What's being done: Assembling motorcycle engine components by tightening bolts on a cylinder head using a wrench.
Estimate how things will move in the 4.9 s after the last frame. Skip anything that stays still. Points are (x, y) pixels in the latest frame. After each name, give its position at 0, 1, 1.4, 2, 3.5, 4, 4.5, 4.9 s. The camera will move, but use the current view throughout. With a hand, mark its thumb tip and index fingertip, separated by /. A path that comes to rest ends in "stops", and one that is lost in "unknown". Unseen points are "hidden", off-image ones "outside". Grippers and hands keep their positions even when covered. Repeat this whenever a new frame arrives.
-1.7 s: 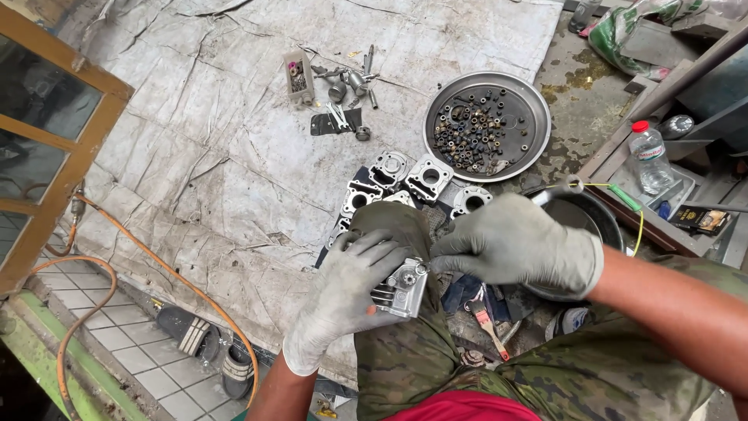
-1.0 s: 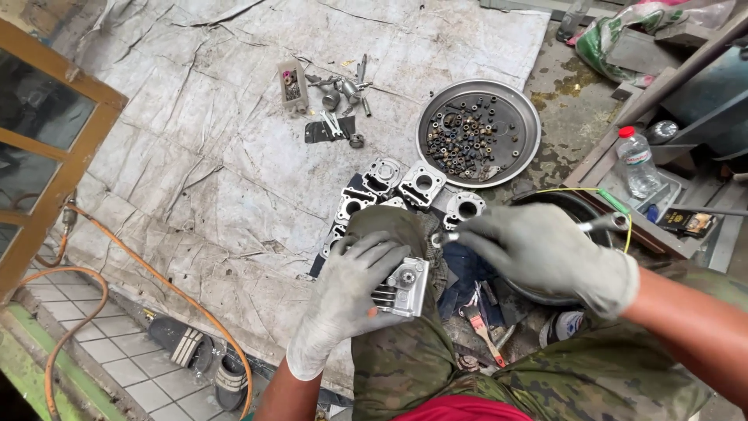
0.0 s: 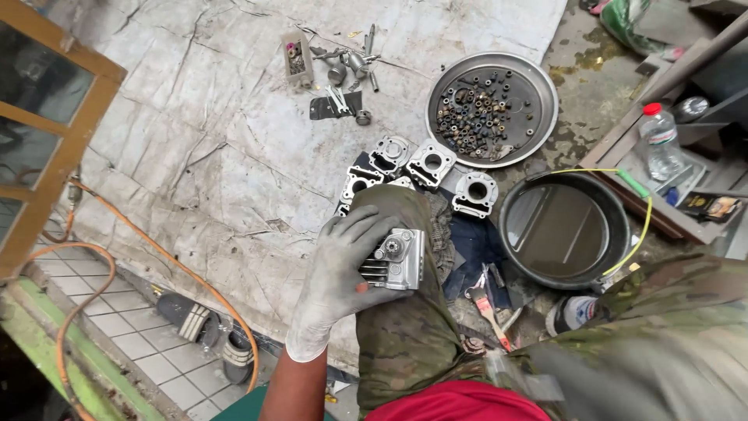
finned silver engine cylinder: (387, 257) (395, 280) (392, 285) (386, 274) (380, 256) stops
double-ended ring wrench: hidden (505, 220) (480, 214) (468, 263) (473, 273) (492, 254) (496, 261) (483, 272)
left hand: (410, 298)/(401, 220) (407, 311)/(409, 243) (402, 314)/(409, 247) (394, 311)/(396, 231) (373, 267)/(360, 223) (380, 252)/(356, 231) (384, 261)/(322, 237) (377, 265)/(326, 249)
right hand: (619, 318)/(579, 271) (446, 258)/(449, 255) (435, 236)/(432, 233) (446, 263)/(426, 248) (468, 279)/(453, 261) (491, 267)/(482, 247) (491, 270)/(477, 253) (478, 281)/(466, 265)

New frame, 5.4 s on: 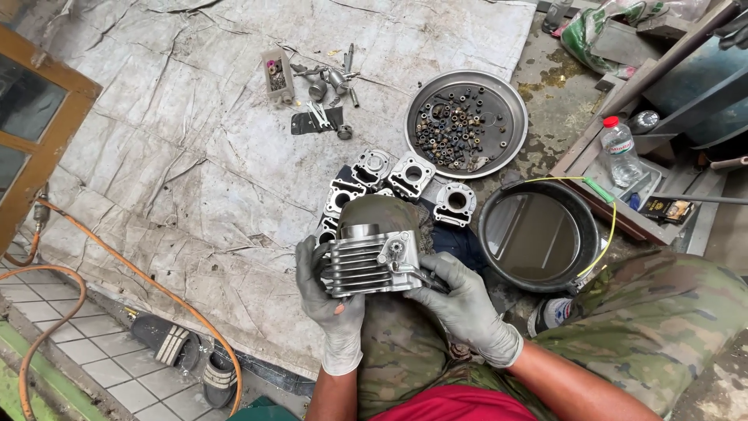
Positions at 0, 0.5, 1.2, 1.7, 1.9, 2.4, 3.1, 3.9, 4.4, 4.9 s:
finned silver engine cylinder: (369, 262) (364, 240) (381, 249) (386, 250) (383, 256) (390, 255) (378, 247) (381, 253) (390, 261) (393, 268)
double-ended ring wrench: (438, 285) (477, 269) (494, 236) (507, 230) (504, 220) (491, 203) (501, 219) (451, 230) (447, 217) (456, 186)
left hand: (367, 277)/(306, 249) (351, 253)/(318, 228) (342, 282)/(344, 232) (371, 255)/(342, 237) (368, 246)/(342, 238) (380, 251)/(346, 234) (340, 272)/(338, 229) (411, 302)/(341, 251) (430, 312)/(351, 259) (405, 295)/(364, 256)
right hand: (410, 298)/(412, 261) (466, 274)/(454, 255) (471, 242)/(456, 227) (492, 251)/(455, 222) (498, 243)/(453, 221) (477, 217)/(448, 202) (471, 225)/(460, 211) (433, 239)/(426, 230) (426, 223)/(419, 218) (432, 204)/(424, 200)

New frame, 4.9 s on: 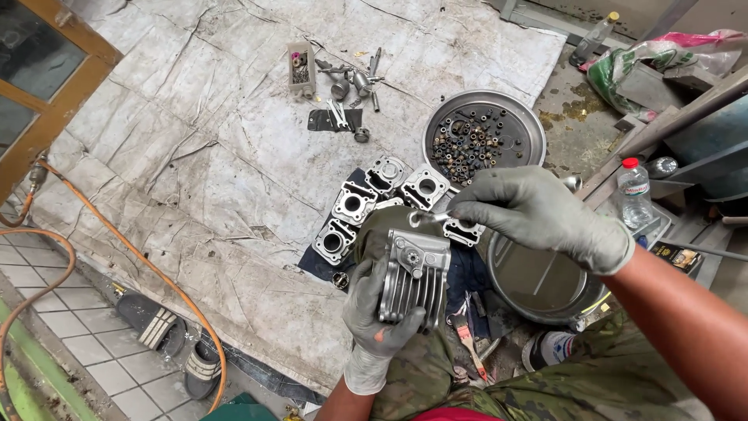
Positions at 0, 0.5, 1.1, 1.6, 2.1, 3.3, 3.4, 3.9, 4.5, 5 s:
finned silver engine cylinder: (414, 278) (410, 276) (402, 274) (410, 243) (418, 246) (413, 253) (408, 255) (425, 270) (439, 250) (425, 260)
double-ended ring wrench: (491, 203) (466, 189) (465, 246) (502, 200) (515, 208) (612, 307) (610, 308) (526, 253) (549, 226) (550, 239)
left hand: (423, 307)/(386, 264) (410, 304)/(369, 263) (409, 305)/(370, 264) (391, 261)/(374, 237) (405, 265)/(391, 237) (398, 269)/(380, 242) (390, 270)/(372, 244) (409, 286)/(389, 257) (425, 263)/(408, 237) (405, 278)/(392, 252)
right hand: (464, 218)/(455, 213) (426, 224)/(425, 218) (430, 244)/(424, 244) (477, 210)/(458, 186) (481, 209)/(467, 193) (577, 308)/(563, 277) (573, 310)/(559, 280) (507, 261)/(496, 242) (532, 230)/(517, 213) (532, 253)/(508, 228)

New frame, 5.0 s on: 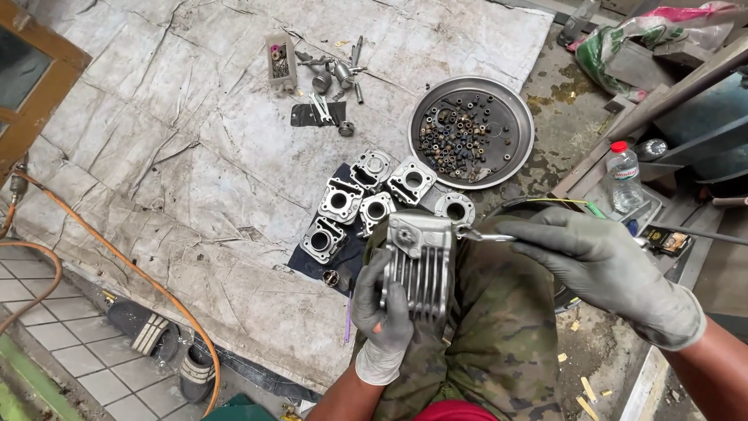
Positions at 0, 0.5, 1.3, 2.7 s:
finned silver engine cylinder: (418, 264) (417, 276) (415, 279) (380, 268)
double-ended ring wrench: (543, 240) (481, 202) (473, 179) (434, 224)
left hand: (398, 284)/(385, 257) (403, 294)/(378, 266) (399, 301)/(375, 272) (351, 267)/(358, 239)
right hand: (526, 255)/(501, 230) (457, 223)/(443, 210) (432, 217)/(427, 215) (420, 240)/(404, 211)

